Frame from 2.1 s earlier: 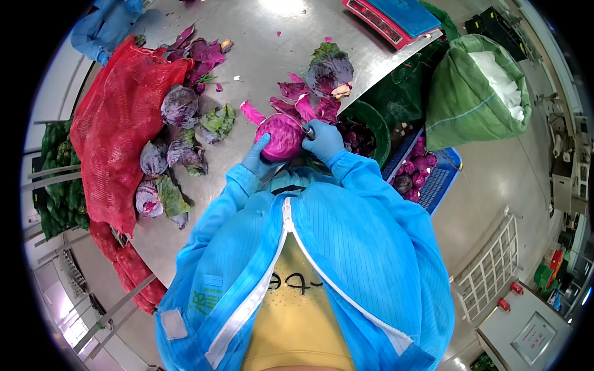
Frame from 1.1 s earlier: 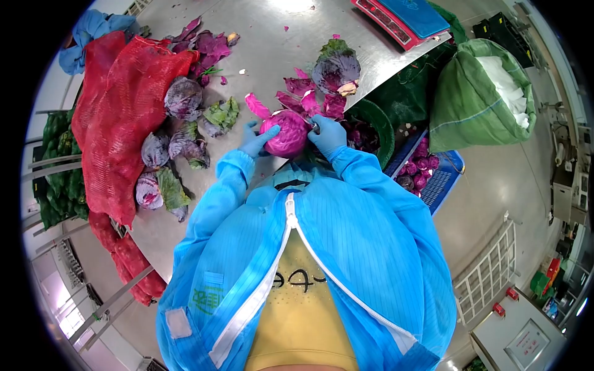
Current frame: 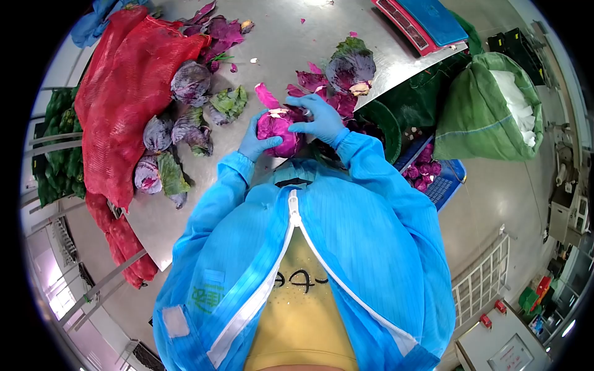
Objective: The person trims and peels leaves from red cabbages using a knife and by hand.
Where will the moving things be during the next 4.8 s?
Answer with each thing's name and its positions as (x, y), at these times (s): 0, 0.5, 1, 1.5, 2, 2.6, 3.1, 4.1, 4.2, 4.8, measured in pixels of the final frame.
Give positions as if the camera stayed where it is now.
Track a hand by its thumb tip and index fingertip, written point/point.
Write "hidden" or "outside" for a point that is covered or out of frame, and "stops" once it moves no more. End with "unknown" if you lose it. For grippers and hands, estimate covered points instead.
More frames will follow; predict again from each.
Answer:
peeled red cabbage: (280, 133) (282, 127) (278, 129) (279, 131) (277, 134) (282, 126) (286, 125) (301, 119) stops
knife: (319, 98) (311, 97) (299, 108) (343, 124) (302, 110) (293, 108) (289, 109) (305, 102) (304, 102) (303, 97)
left hand: (280, 141)/(268, 113) (284, 142)/(270, 107) (283, 146)/(266, 109) (284, 152)/(263, 112) (279, 155)/(260, 113) (297, 149)/(263, 110) (301, 147)/(266, 106) (311, 141)/(281, 101) stops
right hand: (293, 124)/(294, 100) (305, 100)/(312, 102) (294, 131)/(309, 119) (332, 138)/(337, 132) (298, 134)/(301, 119) (301, 124)/(307, 109) (302, 126)/(305, 106) (314, 113)/(316, 100) (314, 112)/(315, 100) (317, 101)/(318, 94)

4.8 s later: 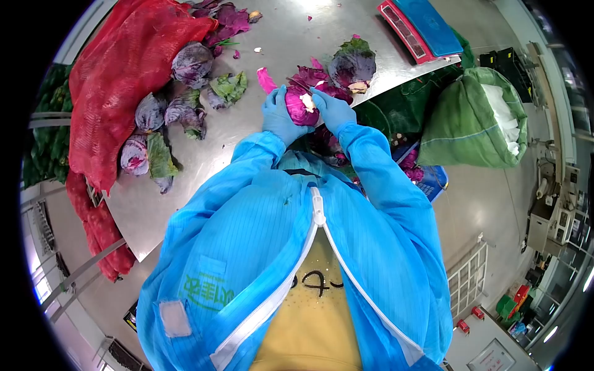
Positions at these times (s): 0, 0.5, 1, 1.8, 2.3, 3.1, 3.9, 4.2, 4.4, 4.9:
peeled red cabbage: (301, 105) (284, 119) (267, 121) (269, 117) (271, 118) (278, 113) (276, 110) (277, 109) (278, 108) (273, 109)
knife: (304, 89) (307, 68) (288, 111) (287, 101) (283, 98) (296, 101) (296, 97) (274, 101) (274, 110) (308, 91)
left hand: (311, 131)/(283, 88) (293, 146)/(262, 104) (278, 149)/(246, 108) (274, 146)/(253, 99) (274, 147)/(257, 100) (283, 141)/(261, 98) (283, 136)/(260, 95) (283, 133)/(260, 94) (284, 131)/(259, 94) (282, 130)/(255, 95)
right hand: (319, 94)/(318, 89) (306, 91)/(316, 83) (284, 123)/(283, 101) (283, 120)/(286, 102) (289, 125)/(293, 110) (290, 113)/(294, 98) (285, 113)/(295, 96) (290, 108)/(295, 100) (298, 110)/(302, 104) (296, 108)/(308, 99)

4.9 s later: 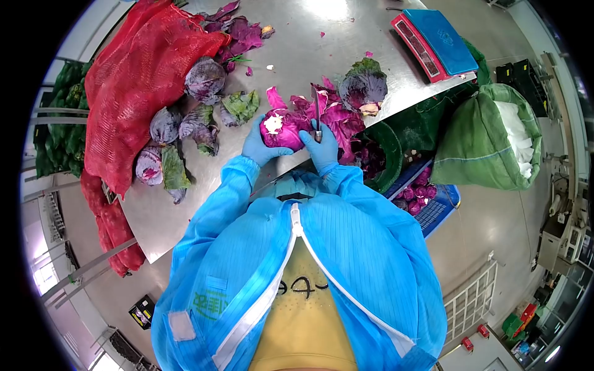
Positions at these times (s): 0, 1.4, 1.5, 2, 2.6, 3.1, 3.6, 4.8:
peeled red cabbage: (283, 131) (273, 146) (269, 145) (261, 143) (260, 144) (260, 141) (279, 139) (294, 144)
knife: (317, 113) (291, 132) (286, 130) (283, 129) (274, 121) (333, 103) (292, 121) (302, 125)
left hand: (291, 153)/(266, 115) (261, 166)/(250, 130) (257, 161)/(242, 133) (271, 150)/(245, 128) (263, 153)/(242, 131) (251, 141)/(251, 131) (290, 159)/(259, 125) (298, 164)/(282, 124)
right hand: (305, 131)/(318, 121) (286, 167)/(296, 124) (283, 171)/(291, 125) (293, 152)/(295, 139) (274, 154)/(279, 121) (325, 131)/(336, 106) (299, 133)/(302, 117) (309, 135)/(313, 123)

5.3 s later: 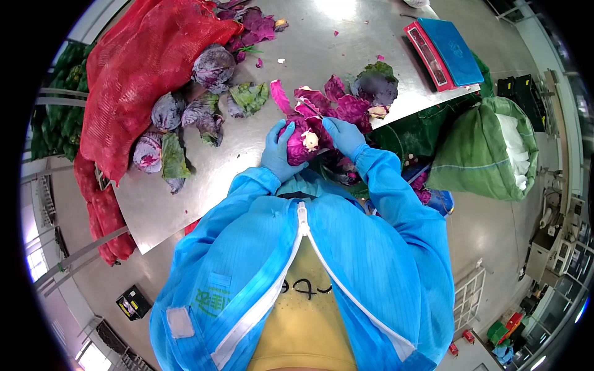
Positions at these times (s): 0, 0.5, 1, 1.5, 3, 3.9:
peeled red cabbage: (302, 142) (298, 145) (298, 149) (288, 149) (272, 145) (273, 134)
knife: (316, 113) (308, 110) (286, 89) (308, 117) (282, 125) (312, 105)
small magenta cabbage leaf: hidden hidden (283, 97) (334, 62) stops
left hand: (305, 164)/(294, 124) (300, 167)/(286, 129) (295, 167)/(295, 137) (288, 172)/(278, 136) (280, 165)/(266, 126) (281, 156)/(254, 120)
right hand: (324, 121)/(324, 120) (309, 116)/(316, 111) (292, 96)/(297, 84) (302, 136)/(304, 129) (291, 142)/(291, 128) (303, 122)/(311, 110)

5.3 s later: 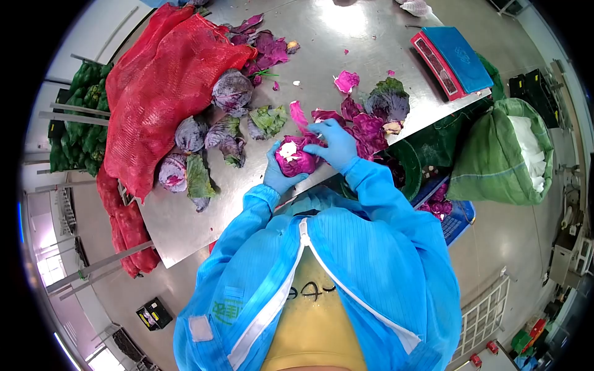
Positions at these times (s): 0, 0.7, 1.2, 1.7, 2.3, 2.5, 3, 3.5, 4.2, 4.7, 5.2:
peeled red cabbage: (296, 156) (301, 153) (292, 152) (274, 145) (296, 158) (306, 152) (303, 164) (297, 156) (313, 158) stops
knife: (312, 134) (289, 151) (359, 136) (343, 132) (424, 147) (385, 165) (326, 139) (311, 145) (332, 140) (329, 147) (330, 140)
large purple cabbage leaf: hidden hidden (326, 151) (315, 148) (397, 153) hidden hidden hidden hidden hidden hidden
left hand: (306, 177)/(278, 143) (313, 173)/(283, 137) (301, 170)/(272, 143) (275, 139)/(240, 139) (276, 149)/(296, 145) (293, 149)/(294, 138) (305, 176)/(283, 147) (311, 172)/(279, 145) (324, 175)/(291, 143) (329, 174)/(292, 142) (322, 175)/(289, 141)
right hand: (309, 147)/(315, 128) (311, 149)/(311, 141) (332, 153)/(344, 151) (325, 154)/(337, 149) (398, 157)/(412, 156) (376, 157)/(380, 151) (320, 161)/(322, 151) (308, 166)/(317, 155) (317, 170)/(324, 168) (322, 159)/(330, 150) (328, 160)/(339, 147)

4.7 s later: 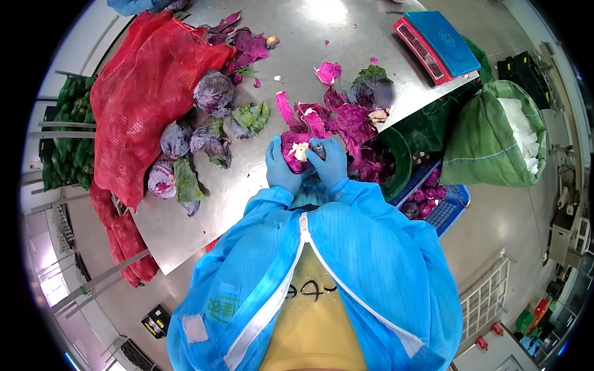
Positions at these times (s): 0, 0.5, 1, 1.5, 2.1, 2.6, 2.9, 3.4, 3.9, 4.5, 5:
peeled red cabbage: (298, 151) (295, 151) (296, 151) (302, 148) (305, 148) (306, 147) (310, 152) (303, 160) (301, 157) (299, 153) (279, 162)
knife: (313, 140) (314, 133) (298, 140) (305, 139) (307, 134) (304, 132) (318, 121) (305, 115) (309, 126) (295, 124) (312, 123)
left hand: (315, 168)/(276, 138) (309, 169)/(272, 138) (312, 169)/(273, 137) (314, 168)/(280, 133) (315, 168)/(284, 133) (314, 167)/(285, 131) (316, 171)/(290, 133) (307, 176)/(286, 139) unknown
right hand: (307, 153)/(314, 143) (313, 154)/(323, 139) (310, 153)/(311, 134) (315, 151)/(318, 131) (314, 147)/(316, 129) (315, 141)/(315, 128) (326, 127)/(325, 123) (303, 119)/(311, 112) (303, 147)/(307, 139) (309, 135)/(313, 132) (311, 135)/(313, 127)

